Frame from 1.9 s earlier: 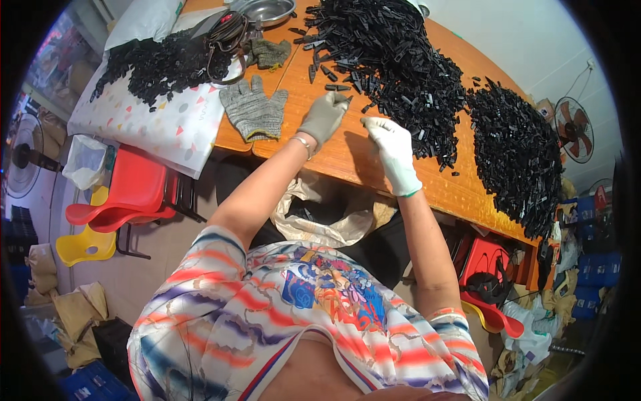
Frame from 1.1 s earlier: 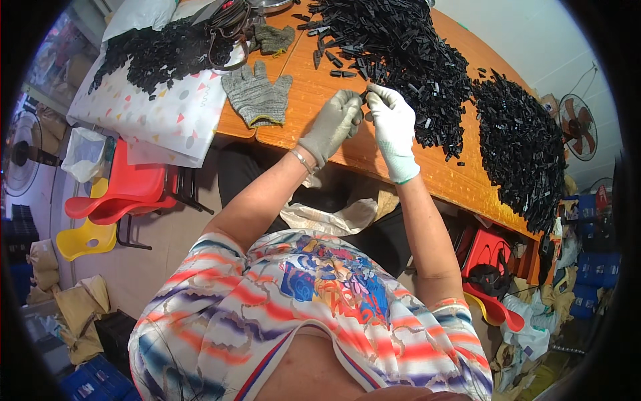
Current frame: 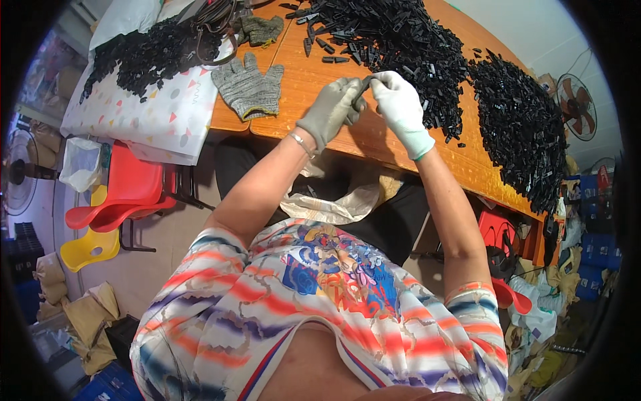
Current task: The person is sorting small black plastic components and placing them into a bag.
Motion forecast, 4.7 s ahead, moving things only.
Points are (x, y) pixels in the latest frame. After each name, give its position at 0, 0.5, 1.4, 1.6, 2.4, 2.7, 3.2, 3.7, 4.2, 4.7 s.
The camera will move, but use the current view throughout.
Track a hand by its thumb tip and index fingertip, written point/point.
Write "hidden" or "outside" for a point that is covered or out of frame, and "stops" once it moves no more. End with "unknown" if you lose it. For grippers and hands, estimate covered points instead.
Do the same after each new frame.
pointed black plastic clip piece: (365, 83) (355, 115) hidden hidden hidden hidden hidden hidden hidden hidden
pointed black plastic clip piece: (335, 59) (335, 59) (339, 59) (342, 60) (342, 80) (347, 81) (349, 87) (357, 90) (362, 104) hidden
left hand: (355, 84)/(360, 96) (350, 117)/(359, 126) (334, 60)/(330, 54) (335, 61)/(333, 57) (338, 83)/(347, 86) (344, 84)/(351, 91) (344, 89)/(348, 98) (350, 83)/(356, 96) (353, 106)/(358, 111) (318, 177)/(322, 159)
right hand: (372, 80)/(370, 82) (361, 106)/(354, 112) (367, 88)/(359, 83) (368, 95)/(364, 92) (358, 78)/(354, 72) (358, 78)/(356, 73) (351, 91)/(354, 87) (357, 90)/(362, 90) (374, 94)/(363, 98) (388, 86)/(387, 82)

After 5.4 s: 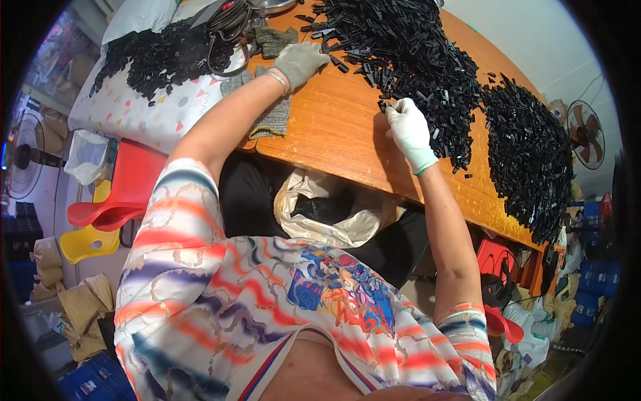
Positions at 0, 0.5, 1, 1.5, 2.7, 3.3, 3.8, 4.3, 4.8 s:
pointed black plastic clip piece: (334, 75) (342, 84) (350, 124) (347, 124) (355, 125) (365, 125) (372, 125) (356, 152) hidden
small black plastic clip lever: (383, 105) (372, 117) (362, 128) (356, 132) (359, 119) (370, 118) (379, 117) hidden hidden
left hand: (312, 60)/(325, 57) (342, 92)/(336, 86) (353, 131)/(354, 124) (351, 130)/(353, 125) (351, 129)/(358, 129) (352, 126)/(356, 142) (364, 126)/(369, 137) (351, 154)/(360, 164) (318, 170)/(325, 152)
right hand: (388, 108)/(393, 112) (378, 113)/(369, 118) (369, 123)/(361, 135) (363, 142)/(360, 126) (364, 122)/(363, 114) (356, 132)/(361, 129) (382, 114)/(378, 114) (364, 140)/(359, 147) (382, 100)/(384, 98)

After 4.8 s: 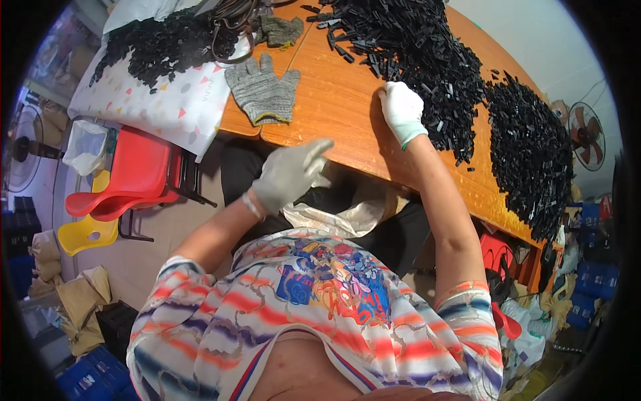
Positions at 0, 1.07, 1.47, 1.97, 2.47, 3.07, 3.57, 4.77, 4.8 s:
pointed black plastic clip piece: (344, 53) (349, 73) (359, 90) (359, 110) (360, 112) (362, 114) (368, 113) hidden hidden
small black plastic clip lever: hidden hidden (379, 109) (371, 101) (363, 106) (370, 109) (375, 111) hidden hidden
left hand: (321, 158)/(328, 141) (343, 75)/(334, 67) (356, 96)/(361, 94) (357, 114)/(364, 118) (358, 115)/(363, 121) (358, 108)/(363, 119) (358, 114)/(362, 117) (364, 63)/(372, 60) (365, 63)/(372, 59)
right hand: (385, 90)/(387, 89) (381, 110)/(375, 108) (384, 105)/(380, 110) (377, 101)/(376, 102) (368, 109)/(367, 108) (362, 116)/(367, 113) (390, 112)/(378, 112) (383, 105)/(381, 102) (383, 108)/(380, 104)

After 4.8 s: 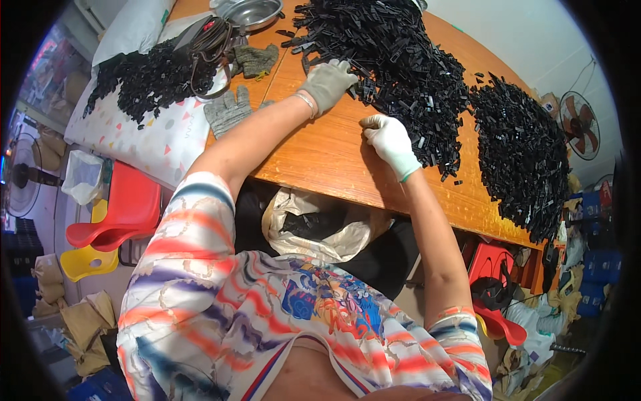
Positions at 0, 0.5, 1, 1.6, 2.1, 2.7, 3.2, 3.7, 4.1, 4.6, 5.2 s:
pointed black plastic clip piece: hidden (339, 101) (342, 137) (341, 138) (342, 137) (339, 141) (352, 136) (350, 164) hidden hidden hidden
pointed black plastic clip piece: hidden (341, 87) (341, 87) (341, 87) (341, 87) (341, 87) (341, 87) (341, 87) (341, 87) (345, 85) (348, 114)
small black plastic clip lever: hidden (358, 142) (347, 131) (354, 129) (350, 128) hidden hidden hidden hidden hidden hidden
left hand: (344, 85)/(351, 80) (340, 113)/(334, 101) (342, 149)/(346, 134) (338, 140)/(349, 143) (339, 144)/(347, 149) (336, 140)/(341, 151) (346, 135)/(352, 146) (346, 155)/(356, 154) (310, 224)/(318, 201) (340, 89)/(335, 81) (335, 111)/(334, 105)
right hand: (365, 129)/(363, 126) (363, 136)/(363, 141) (352, 132)/(350, 130) (359, 133)/(360, 127) (356, 132)/(356, 126) (344, 141)/(348, 138) (358, 135)/(358, 135) (355, 151)/(346, 159) (373, 123)/(374, 125) (369, 117)/(372, 119) (365, 111)/(370, 108)

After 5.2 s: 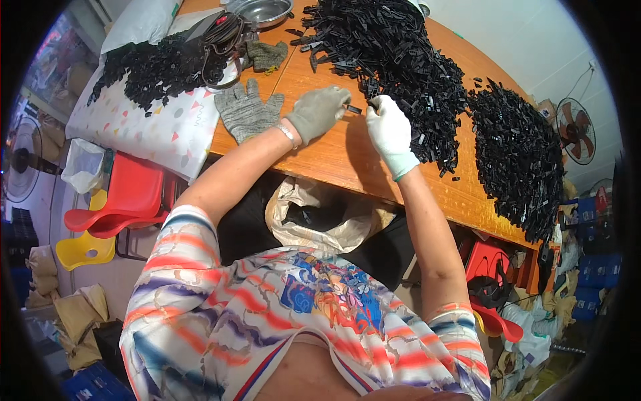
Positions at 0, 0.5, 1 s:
pointed black plastic clip piece: (353, 109) (336, 107) (347, 112)
left hand: (339, 107)/(339, 102) (337, 104)/(346, 109) (343, 114)/(350, 112)
right hand: (368, 108)/(373, 105) (366, 111)/(365, 106) (355, 109)/(355, 102)

